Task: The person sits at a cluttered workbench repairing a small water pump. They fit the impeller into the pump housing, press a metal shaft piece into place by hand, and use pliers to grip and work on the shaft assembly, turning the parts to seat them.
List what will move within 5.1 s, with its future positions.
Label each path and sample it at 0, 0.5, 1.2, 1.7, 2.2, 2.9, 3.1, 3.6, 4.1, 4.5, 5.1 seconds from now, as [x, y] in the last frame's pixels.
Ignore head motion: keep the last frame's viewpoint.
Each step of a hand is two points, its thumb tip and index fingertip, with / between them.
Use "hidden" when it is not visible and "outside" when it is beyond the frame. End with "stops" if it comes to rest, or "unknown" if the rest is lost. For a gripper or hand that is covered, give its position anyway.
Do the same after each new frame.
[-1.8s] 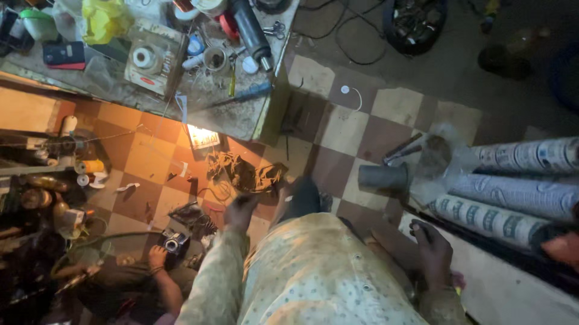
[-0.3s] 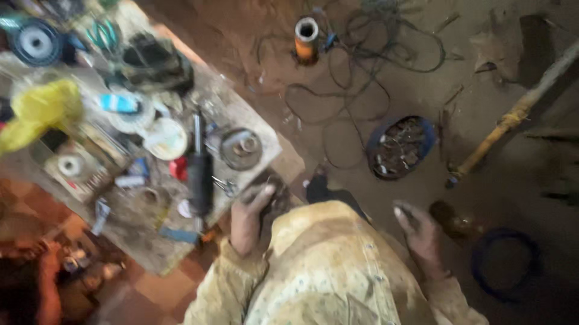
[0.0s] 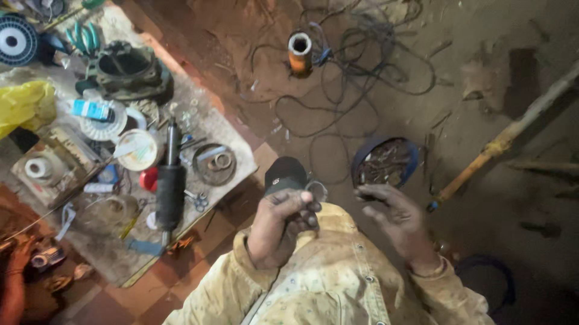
small metal ring: [316, 191] [316, 99] [208, 32] outside outside [170, 36] [170, 58] [150, 72] [141, 51] [142, 40] [133, 58]
teal-handled long-nose pliers: [79, 42] [79, 42] [79, 42] [79, 42] [79, 42] [79, 42] [79, 42] [79, 42] [79, 42] [79, 42] [76, 27]
left hand: [305, 195]/[310, 198] [308, 100]/[317, 104] [207, 35]/[189, 27] [177, 3]/[174, 3] outside [169, 40]/[171, 42] [171, 65]/[173, 65] [155, 80]/[156, 79] [141, 59]/[142, 62] [147, 47]/[148, 49] [137, 64]/[138, 67]
right hand: [366, 211]/[364, 188] [317, 115]/[310, 89] [227, 40]/[221, 44] outside outside [170, 18]/[175, 25] [169, 45]/[177, 53] [139, 41]/[144, 48] [83, 13]/[69, 14] [86, 44]/[70, 50] [80, 20]/[73, 19]

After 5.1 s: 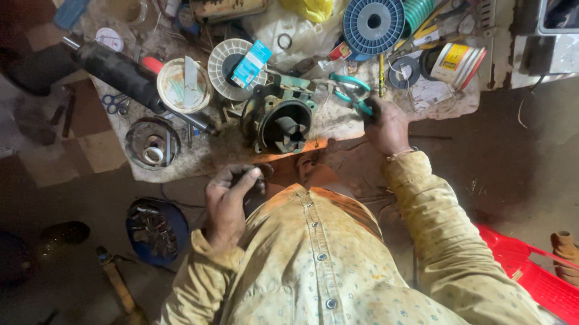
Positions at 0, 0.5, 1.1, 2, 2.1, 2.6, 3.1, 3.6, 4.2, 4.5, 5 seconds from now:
small metal ring: [264, 171] [250, 151] [268, 127] [287, 119] [285, 118] [284, 122] [275, 119] [295, 94] stops
teal-handled long-nose pliers: [357, 101] [369, 122] [333, 102] [354, 109] [352, 108] [350, 106] [348, 105] [347, 74] [325, 103] [307, 99] [315, 98]
green pump housing with impeller: [282, 122] [282, 122] [288, 123] [304, 127] stops
left hand: [254, 174]/[253, 171] [241, 154]/[238, 149] [259, 129]/[256, 128] [278, 121]/[277, 120] [276, 119]/[275, 118] [276, 121]/[275, 121] [268, 120]/[266, 120] [290, 95]/[286, 91] [290, 98]/[286, 96] stops
right hand: [362, 109]/[366, 104] [369, 138]/[366, 121] [327, 109]/[327, 97] [350, 115]/[351, 106] [348, 114]/[348, 103] [346, 114]/[346, 103] [344, 114]/[347, 102] [344, 78]/[343, 66] [326, 126]/[331, 97] [315, 120]/[312, 91] [318, 112]/[316, 86]

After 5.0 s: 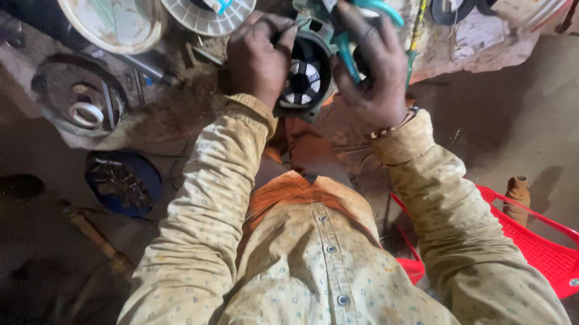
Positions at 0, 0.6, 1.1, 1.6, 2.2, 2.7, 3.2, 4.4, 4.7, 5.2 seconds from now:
small metal ring: [301, 23] hidden hidden hidden [320, 11] [312, 20] [307, 18] hidden hidden hidden
teal-handled long-nose pliers: [340, 34] [320, 36] [320, 29] [332, 18] [375, 3] [365, 6] [344, 32] [338, 30] [356, 33] [333, 32]
left hand: [293, 29]/[285, 26] [291, 26]/[284, 28] [291, 26]/[283, 26] [291, 23]/[285, 23] [309, 20]/[309, 18] [306, 22]/[301, 16] [302, 24]/[294, 23] [302, 22]/[296, 21] [302, 24]/[295, 21] [306, 19]/[296, 21]
right hand: [339, 58]/[345, 11] [330, 62]/[326, 12] [333, 65]/[322, 9] [348, 51]/[342, 2] [333, 21]/outside [347, 33]/outside [343, 72]/[345, 21] [342, 67]/[346, 12] [345, 68]/[344, 16] [346, 65]/[342, 9]

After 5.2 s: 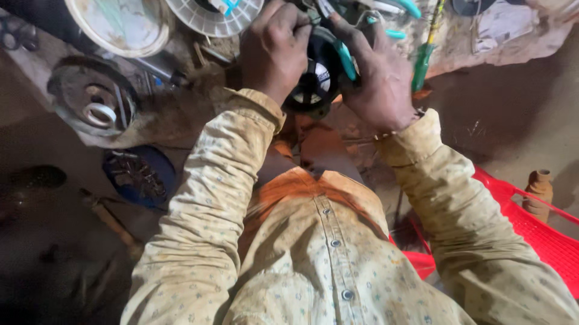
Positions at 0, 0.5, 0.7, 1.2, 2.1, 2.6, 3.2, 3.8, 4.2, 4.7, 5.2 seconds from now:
small metal ring: hidden hidden hidden [344, 21] [357, 26] hidden hidden hidden hidden hidden hidden
teal-handled long-nose pliers: [337, 36] [339, 28] [337, 32] [401, 16] [402, 18] [369, 29] [341, 36] [345, 40] [341, 41] [359, 37] [359, 45]
left hand: [309, 23]/[298, 25] [308, 21]/[300, 20] [312, 20]/[301, 20] [334, 18]/[332, 11] [343, 24]/[345, 21] [303, 16]/[301, 7] [302, 10]/[295, 9] [299, 19]/[292, 18] [304, 19]/[299, 14] [309, 20]/[304, 17] [316, 18]/[307, 19]
right hand: [350, 69]/[344, 14] [351, 66]/[345, 12] [350, 65]/[350, 11] [372, 42]/[396, 0] [376, 38]/[389, 6] [358, 55]/[383, 5] [347, 62]/[342, 12] [350, 61]/[342, 16] [348, 65]/[337, 21] [364, 63]/[357, 16] [360, 62]/[352, 20]

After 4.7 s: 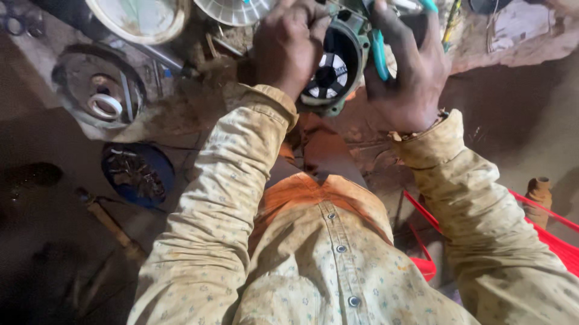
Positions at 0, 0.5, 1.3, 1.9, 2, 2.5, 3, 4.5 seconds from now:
teal-handled long-nose pliers: [376, 36] [376, 45] [362, 44] [377, 44] [365, 44] [398, 21] [384, 29] [385, 41]
left hand: [321, 20]/[317, 16] [329, 17]/[320, 18] [327, 15]/[320, 12] [329, 15]/[317, 15] [328, 18]/[320, 14] outside/[338, 8] [335, 11]/[328, 7] [326, 16]/[327, 1]
right hand: [379, 64]/[378, 13] [374, 63]/[371, 17] [368, 68]/[363, 21] [369, 69]/[363, 21] [364, 86]/[369, 25] [379, 48]/[401, 1] [370, 59]/outside [373, 66]/[380, 7]

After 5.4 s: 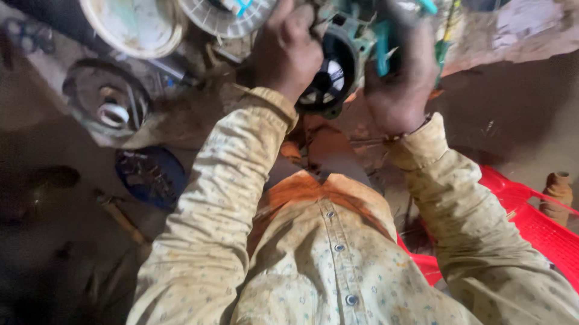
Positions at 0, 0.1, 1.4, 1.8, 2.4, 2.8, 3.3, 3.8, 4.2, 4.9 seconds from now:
small metal ring: hidden hidden [394, 101] [389, 126] [318, 132] [329, 141] [309, 169] [290, 192] [295, 200] [319, 188]
teal-handled long-nose pliers: [382, 36] [354, 38] [401, 4] outside stops
black rotor with steel shaft: [61, 18] [61, 18] [61, 18] [61, 18] [61, 18] [61, 18] [61, 18] outside outside [18, 166]
left hand: [315, 27]/[313, 20] [325, 26]/[315, 23] [383, 105]/[376, 105] [376, 129]/[370, 131] [288, 135]/[288, 128] [52, 26]/[41, 16] outside outside [74, 10]/outside [81, 127]/[73, 85]
right hand: [358, 64]/[363, 13] [361, 71]/[367, 18] [384, 40]/outside [430, 91]/[403, 90] [345, 138]/[339, 137] [333, 143]/[331, 138] [315, 173]/[313, 165] [292, 195]/[290, 190] [297, 203]/[295, 200] [325, 192]/[321, 187]

